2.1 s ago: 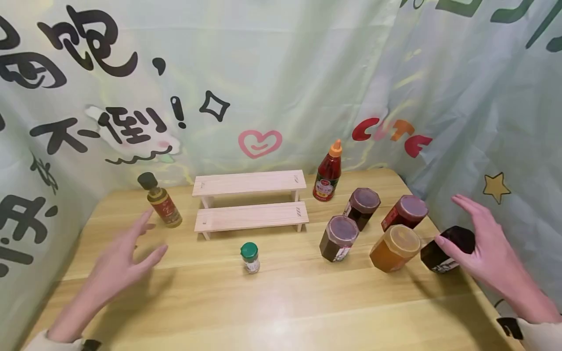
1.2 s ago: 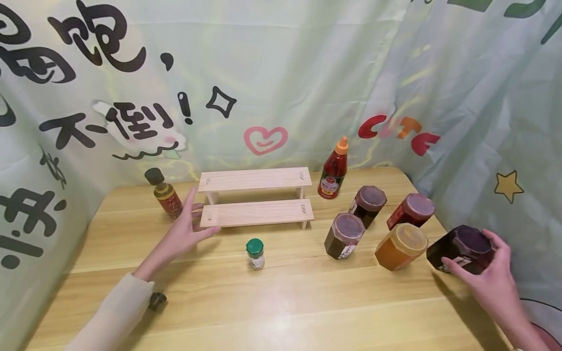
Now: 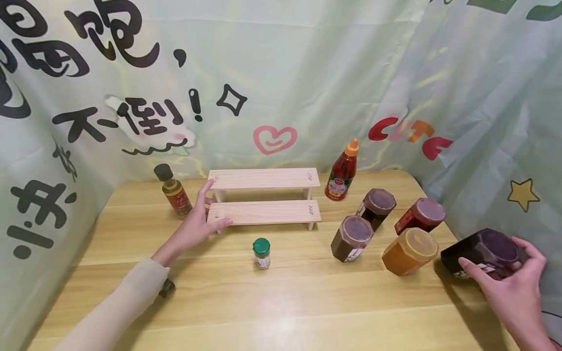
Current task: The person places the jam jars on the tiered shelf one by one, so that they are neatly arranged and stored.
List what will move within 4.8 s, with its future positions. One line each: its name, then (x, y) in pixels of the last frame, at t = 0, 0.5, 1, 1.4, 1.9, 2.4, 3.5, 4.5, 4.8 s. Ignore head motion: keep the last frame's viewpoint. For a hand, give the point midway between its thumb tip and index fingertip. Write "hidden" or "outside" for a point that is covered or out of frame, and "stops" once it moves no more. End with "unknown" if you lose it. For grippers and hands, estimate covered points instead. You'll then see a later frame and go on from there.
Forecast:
large dark purple jam jar: (479, 254) (481, 236) (469, 206) (425, 185) (359, 172) (304, 166) (249, 159) (241, 161) (242, 160)
right hand: (497, 250) (501, 235) (486, 203) (441, 177) (371, 162) (311, 158) (252, 152) (245, 154) (246, 153)

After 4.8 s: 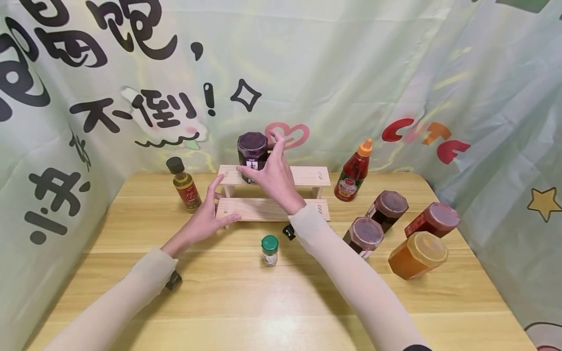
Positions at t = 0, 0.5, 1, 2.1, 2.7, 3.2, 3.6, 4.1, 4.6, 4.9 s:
orange jam jar: (418, 255) (418, 255) (418, 255) (418, 255) (418, 255) (426, 253) (423, 253) (423, 254) (432, 239) (438, 214)
right hand: (257, 149) (268, 148) (314, 153) (431, 228) (438, 255) (430, 253) (427, 251) (429, 250) (437, 236) (442, 211)

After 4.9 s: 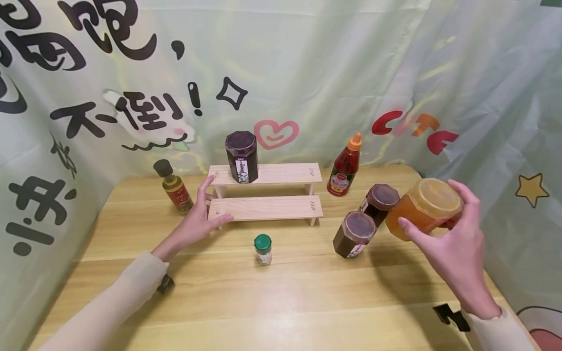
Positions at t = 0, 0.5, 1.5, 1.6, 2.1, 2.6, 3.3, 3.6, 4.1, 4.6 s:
orange jam jar: (423, 209) (385, 179) (301, 149) (297, 148) (285, 153) stops
right hand: (431, 204) (392, 169) (306, 138) (301, 138) (289, 144) (288, 146) (287, 147) (290, 145) (308, 157) (345, 181)

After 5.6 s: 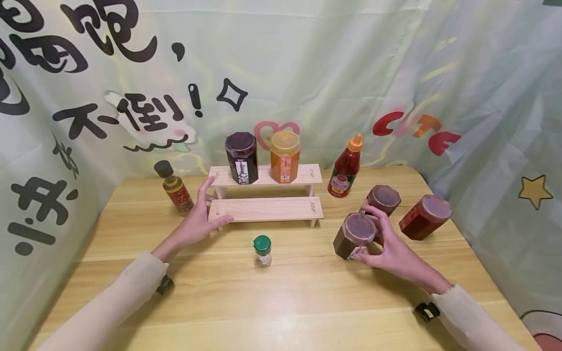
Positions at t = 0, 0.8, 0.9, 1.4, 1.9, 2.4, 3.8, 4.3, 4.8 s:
small dark jam jar with pink label: (355, 236) (351, 237) (348, 238) (328, 222) (293, 205) (254, 201) (236, 197) stops
right hand: (364, 232) (358, 233) (358, 233) (339, 216) (301, 200) (260, 196) (246, 193) (246, 195) (257, 190)

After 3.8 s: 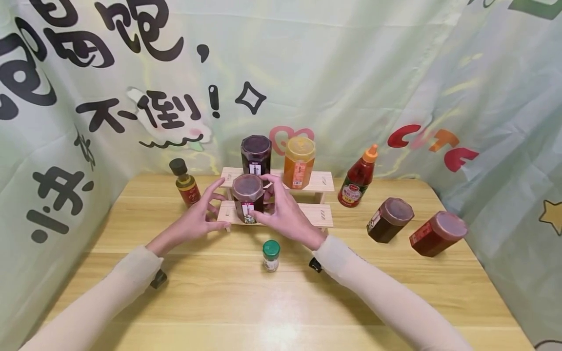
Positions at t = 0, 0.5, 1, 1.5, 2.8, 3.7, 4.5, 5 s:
small dark jam jar with pink label: (390, 220) (390, 220) (390, 220) (390, 220) (390, 220) (391, 219) (384, 219) (361, 217)
right hand: (258, 196) (258, 197) (270, 193) (306, 196) (404, 212) (399, 211) (395, 212) (372, 211)

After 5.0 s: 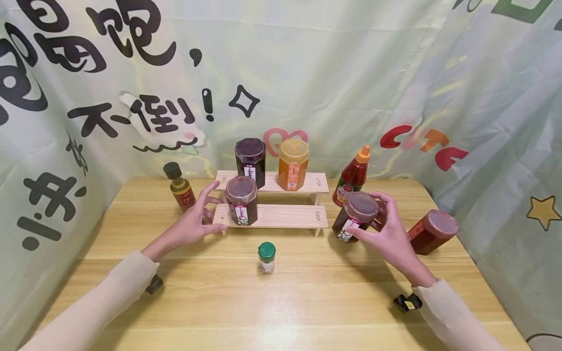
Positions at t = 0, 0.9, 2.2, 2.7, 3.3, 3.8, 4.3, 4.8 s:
small dark jam jar with pink label: (355, 216) (295, 209) (279, 201) stops
right hand: (366, 211) (304, 204) (289, 199) (289, 200) (303, 199) (346, 200) (413, 202) (463, 215)

